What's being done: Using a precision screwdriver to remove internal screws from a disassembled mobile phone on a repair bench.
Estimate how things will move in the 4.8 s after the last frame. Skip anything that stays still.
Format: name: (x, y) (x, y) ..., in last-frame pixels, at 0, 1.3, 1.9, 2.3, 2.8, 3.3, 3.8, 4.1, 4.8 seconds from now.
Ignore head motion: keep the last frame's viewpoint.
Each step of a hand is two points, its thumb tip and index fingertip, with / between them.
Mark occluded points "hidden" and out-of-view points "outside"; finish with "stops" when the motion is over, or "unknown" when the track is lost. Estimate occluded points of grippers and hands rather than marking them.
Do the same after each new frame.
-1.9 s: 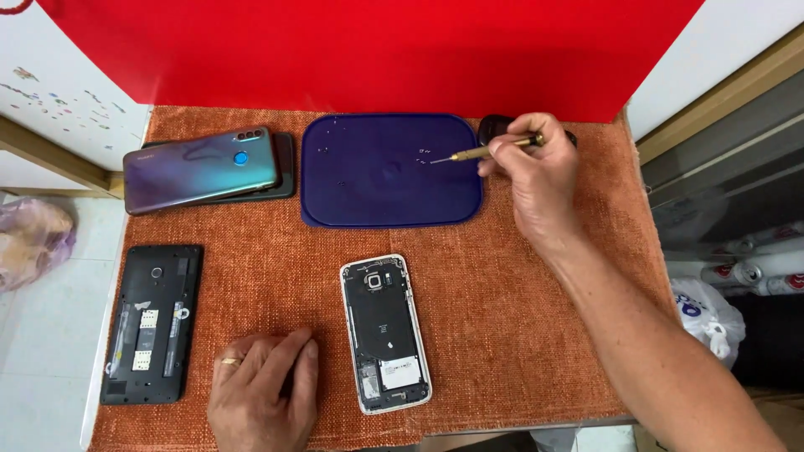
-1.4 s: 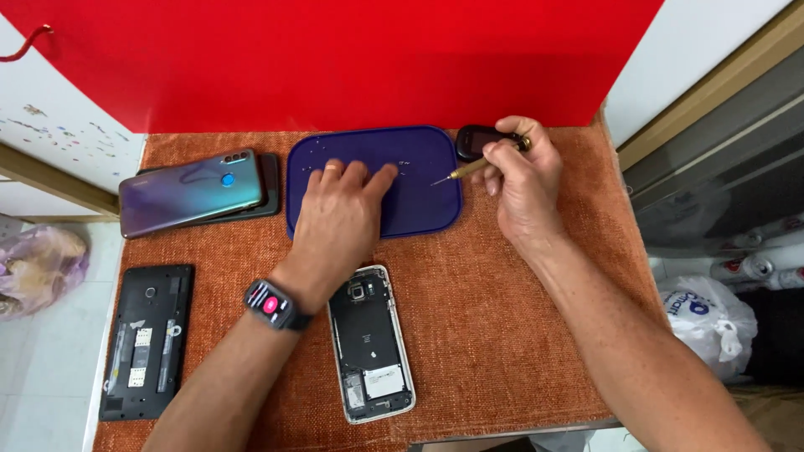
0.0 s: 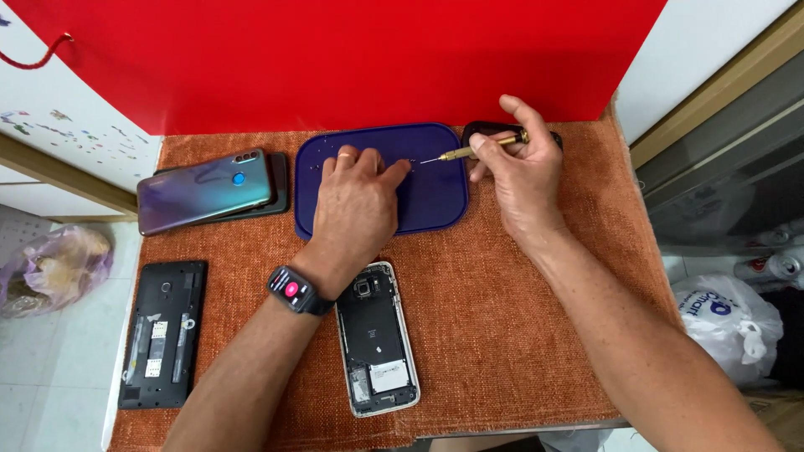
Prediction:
gold precision screwdriver: (470, 151) (471, 156) (429, 236) (417, 257) (409, 264) (404, 266) (383, 278) stops
left hand: (386, 185)/(406, 161) (299, 361)/(299, 342) (377, 411)/(357, 357) (385, 416)/(362, 366) stops
right hand: (474, 141)/(500, 99) (474, 139)/(494, 109) (429, 217)/(438, 178) (415, 241)/(423, 199) (408, 251)/(415, 207) (404, 256)/(411, 209) (384, 269)/(391, 223) stops

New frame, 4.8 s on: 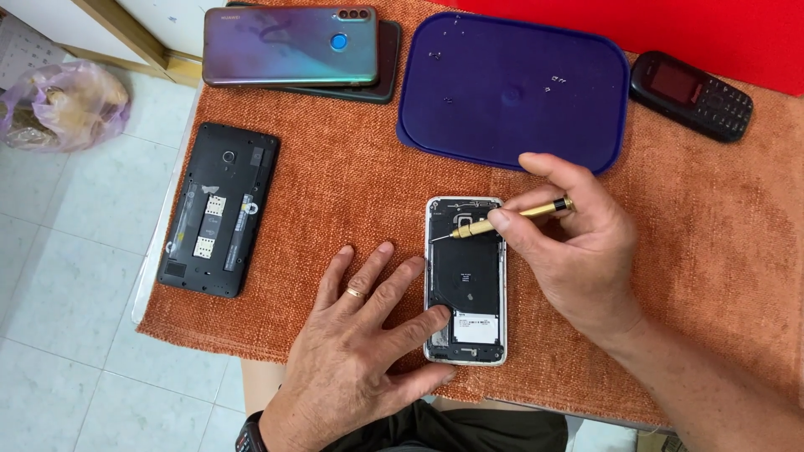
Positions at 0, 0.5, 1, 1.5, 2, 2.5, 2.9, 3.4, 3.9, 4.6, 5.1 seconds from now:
gold precision screwdriver: (489, 225) (487, 225) (488, 225) (488, 226) (481, 214) (425, 220) hidden hidden hidden hidden hidden
right hand: (494, 215)/(521, 160) (492, 215)/(519, 161) (493, 215)/(520, 161) (492, 217)/(517, 164) (464, 206)/(470, 150) (415, 239)/(376, 200) (424, 221)/(363, 192) (423, 226)/(356, 232) (401, 229)/(371, 234) (425, 217)/(368, 197) (414, 216)/(421, 228)

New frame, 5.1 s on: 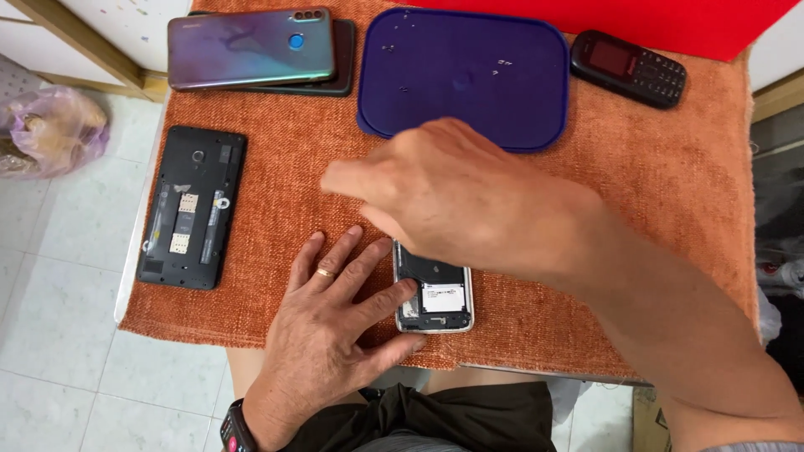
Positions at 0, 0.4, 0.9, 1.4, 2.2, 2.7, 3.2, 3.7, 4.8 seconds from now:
right hand: (374, 195)/(380, 205) (377, 195)/(392, 194) (367, 203)/(390, 201) (406, 192)/(412, 221) (399, 208)/(382, 232) (383, 192)/(388, 190) (380, 191)/(380, 219) (380, 192)/(335, 187) (396, 208)/(359, 217)

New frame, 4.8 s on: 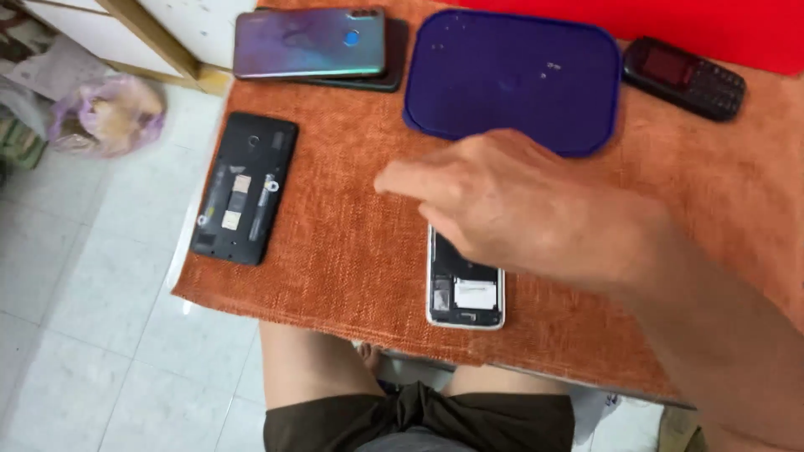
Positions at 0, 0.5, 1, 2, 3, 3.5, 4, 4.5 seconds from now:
right hand: (443, 200)/(407, 205) (416, 205)/(419, 186) (457, 198)/(439, 210) (441, 183)/(392, 200) (426, 181)/(418, 195) (432, 199)/(370, 201) (425, 181)/(422, 181) (451, 192)/(397, 206)

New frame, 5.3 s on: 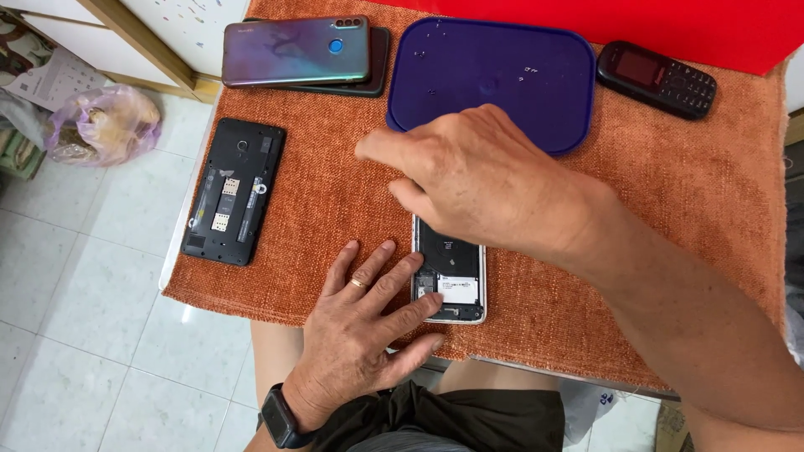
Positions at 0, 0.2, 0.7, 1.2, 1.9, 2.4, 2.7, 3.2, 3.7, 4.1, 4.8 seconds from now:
right hand: (406, 171)/(372, 152) (420, 187)/(355, 197) (411, 191)/(355, 183) (417, 192)/(378, 161) (419, 190)/(350, 186) (414, 182)/(366, 186) (423, 188)/(354, 166) (422, 187)/(418, 214) (400, 205)/(394, 210) (382, 182)/(402, 201) (405, 192)/(365, 184)

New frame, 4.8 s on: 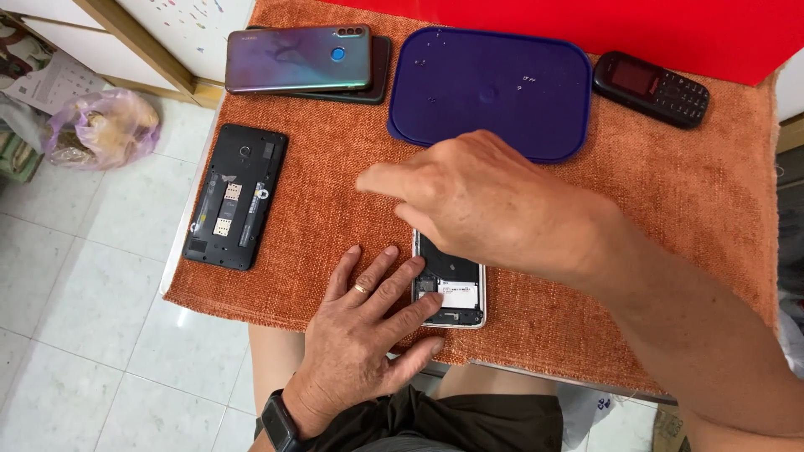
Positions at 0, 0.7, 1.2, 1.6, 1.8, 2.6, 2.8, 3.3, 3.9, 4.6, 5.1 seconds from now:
right hand: (406, 198)/(367, 190) (416, 193)/(391, 214) (397, 189)/(421, 204) (393, 188)/(403, 210) (417, 217)/(361, 197) (389, 180)/(407, 203) (420, 189)/(391, 191) (399, 205)/(392, 222) (384, 249)/(350, 157) (394, 193)/(358, 190) (390, 192)/(375, 189)

